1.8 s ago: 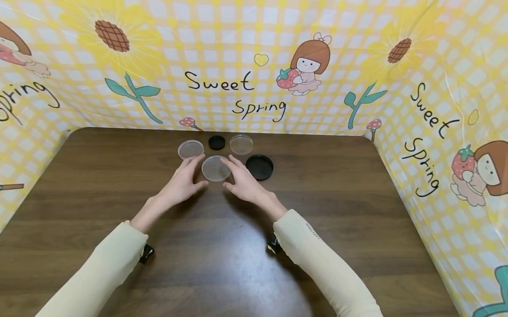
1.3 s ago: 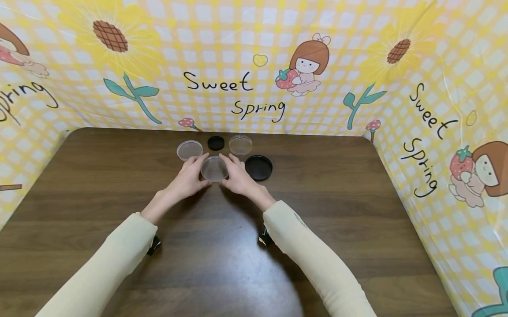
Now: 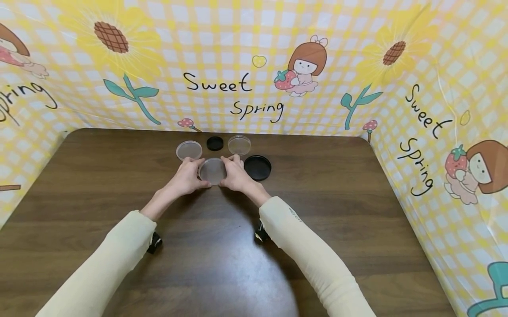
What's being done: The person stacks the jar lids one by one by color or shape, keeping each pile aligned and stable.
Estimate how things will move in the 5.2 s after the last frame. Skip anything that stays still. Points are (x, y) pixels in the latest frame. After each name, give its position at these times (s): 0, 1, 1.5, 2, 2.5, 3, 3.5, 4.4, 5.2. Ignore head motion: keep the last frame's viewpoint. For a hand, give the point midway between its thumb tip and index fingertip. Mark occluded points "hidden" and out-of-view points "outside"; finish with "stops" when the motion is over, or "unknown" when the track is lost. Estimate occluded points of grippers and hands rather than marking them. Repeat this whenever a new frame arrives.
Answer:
large translucent lid: (212, 171) (212, 177) (213, 183) (216, 189) (212, 198) (211, 203) stops
left hand: (200, 171) (199, 178) (199, 184) (203, 190) (199, 198) (195, 201) (195, 204) (194, 204) (192, 198)
right hand: (213, 169) (213, 175) (213, 181) (217, 188) (214, 197) (213, 201) stops

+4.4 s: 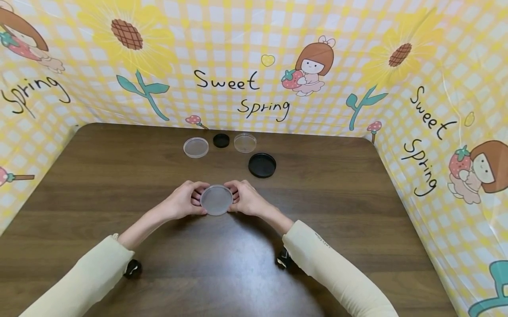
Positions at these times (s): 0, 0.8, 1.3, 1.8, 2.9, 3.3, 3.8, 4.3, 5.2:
medium translucent lid: (196, 147) (196, 147) (196, 147) (196, 147) (196, 147) (195, 148) (192, 151) (195, 155) (196, 161)
left hand: (201, 199) (199, 193) (193, 181) (188, 168) (178, 149) (180, 146) (183, 152) (186, 155) (187, 161)
right hand: (219, 198) (218, 198) (216, 192) (212, 176) (195, 154) (193, 149) (193, 153) (197, 156) (196, 160)

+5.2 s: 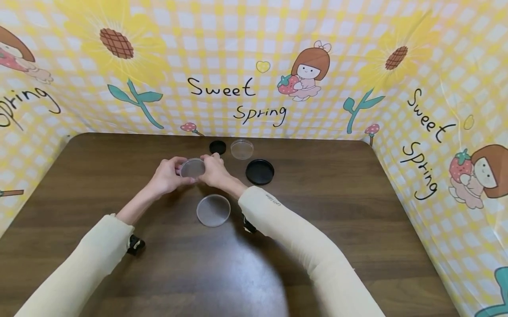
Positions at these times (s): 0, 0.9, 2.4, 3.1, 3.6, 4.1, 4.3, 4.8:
medium translucent lid: (192, 169) (198, 185) (213, 209) stops
left hand: (183, 170) (186, 185) (198, 208) stops
right hand: (191, 168) (198, 183) (213, 206) stops

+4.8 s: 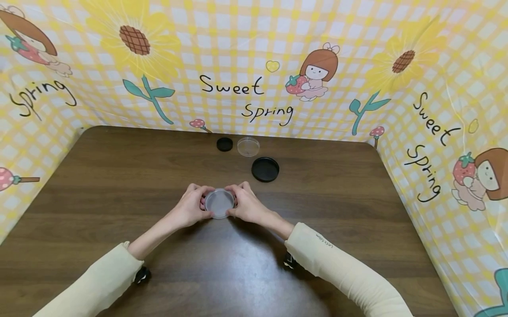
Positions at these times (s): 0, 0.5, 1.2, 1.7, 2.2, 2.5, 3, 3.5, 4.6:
left hand: (206, 202) (205, 201) (205, 194) (208, 183) (212, 172) (223, 167) (233, 155) (237, 147) (239, 146)
right hand: (219, 200) (218, 199) (226, 192) (237, 182) (252, 161) (253, 151) (250, 144) (247, 144) (245, 145)

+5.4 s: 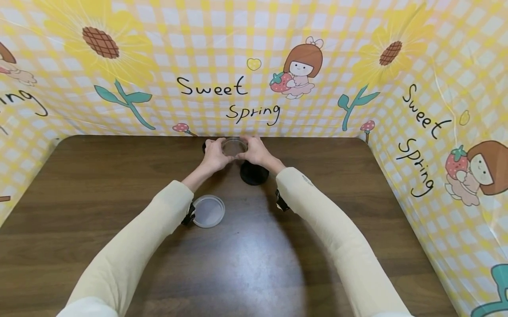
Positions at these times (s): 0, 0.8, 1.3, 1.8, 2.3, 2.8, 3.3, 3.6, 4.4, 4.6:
clear plastic lid: (233, 148) (229, 156) (224, 162) (215, 176) (205, 200) (201, 211) stops
left hand: (222, 148) (217, 155) (212, 163) (203, 177) (193, 199) (188, 210) (189, 210) (187, 208) (194, 179) (196, 176)
right hand: (230, 146) (227, 153) (224, 161) (216, 175) (208, 196) (205, 207) (204, 206) (207, 204) (237, 189) (245, 182)

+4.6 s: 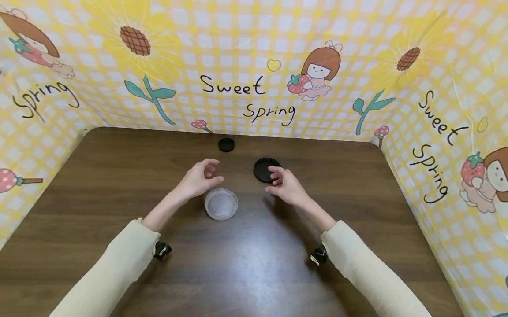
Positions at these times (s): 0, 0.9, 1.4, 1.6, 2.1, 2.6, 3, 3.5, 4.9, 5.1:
large black lid: (268, 170) (266, 169) (265, 168) (264, 168) (260, 170) (258, 179) (261, 188) (263, 197) (264, 203) (264, 204)
left hand: (213, 170) (245, 166) (250, 167) (250, 167) (247, 168) (245, 178) (245, 186) (249, 194) (250, 201) (250, 200)
right hand: (259, 179) (264, 167) (261, 168) (261, 168) (258, 169) (257, 179) (260, 187) (263, 196) (265, 200) (265, 200)

